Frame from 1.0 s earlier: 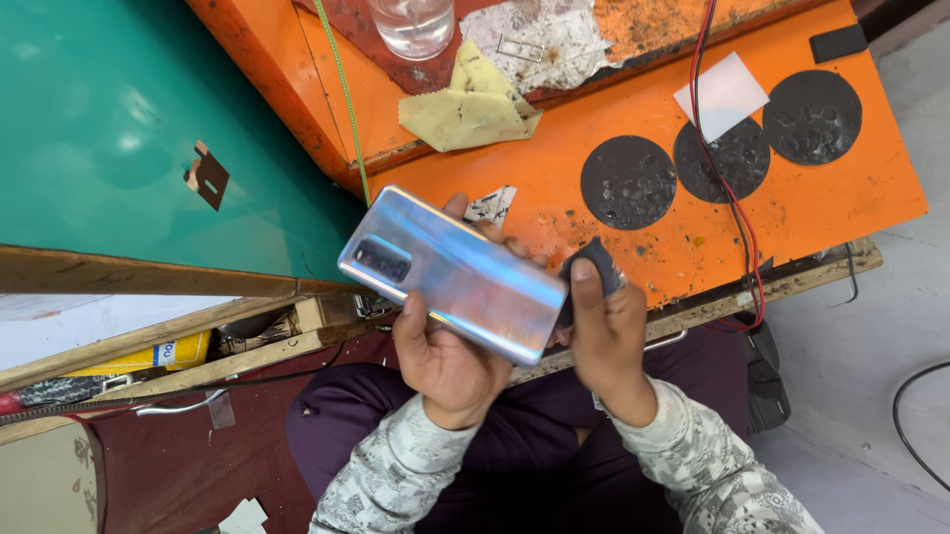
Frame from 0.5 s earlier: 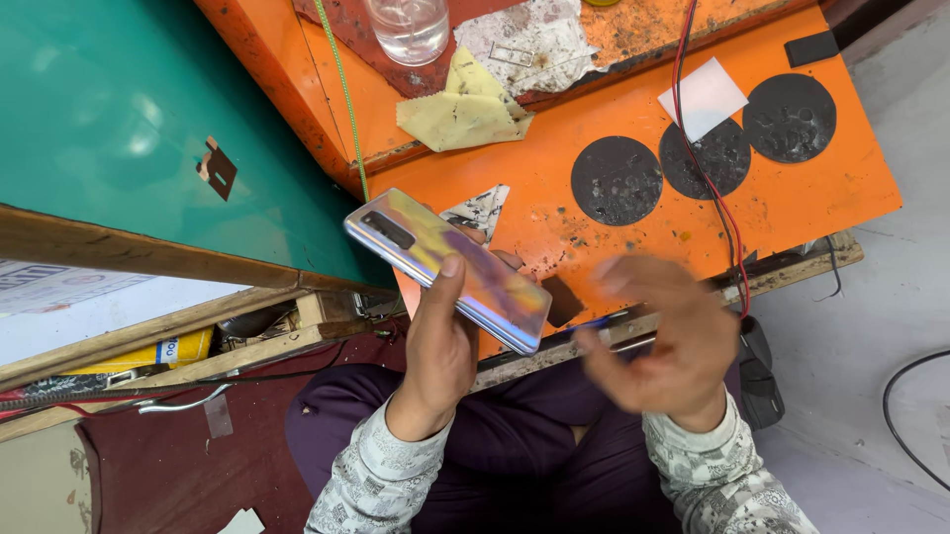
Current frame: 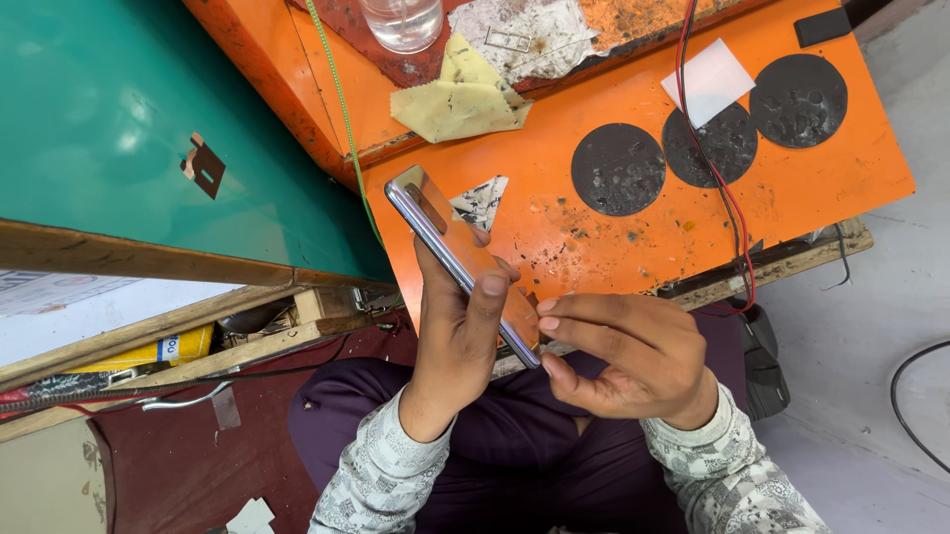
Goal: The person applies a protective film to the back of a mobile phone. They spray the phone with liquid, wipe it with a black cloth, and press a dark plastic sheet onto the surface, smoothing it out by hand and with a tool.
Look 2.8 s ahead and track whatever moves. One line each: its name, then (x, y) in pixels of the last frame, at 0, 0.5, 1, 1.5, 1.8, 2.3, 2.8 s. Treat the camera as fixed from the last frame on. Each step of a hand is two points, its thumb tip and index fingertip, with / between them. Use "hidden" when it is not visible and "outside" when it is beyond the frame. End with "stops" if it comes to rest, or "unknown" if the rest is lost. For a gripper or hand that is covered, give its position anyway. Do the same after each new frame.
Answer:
iridescent blue smartphone: (462, 267) (508, 259) (501, 268) (499, 265) (488, 265) (477, 270) (485, 283)
left hand: (500, 271)/(462, 216) (547, 313)/(506, 218) (535, 348)/(526, 235) (527, 350)/(528, 235) (527, 333)/(523, 236) (474, 311)/(507, 240) (437, 313)/(505, 257)
right hand: (543, 350)/(550, 323) (583, 337)/(566, 313) (560, 366)/(592, 348) (547, 381)/(574, 351) (541, 362)/(570, 345) (539, 356)/(572, 328) (576, 334)/(585, 322)

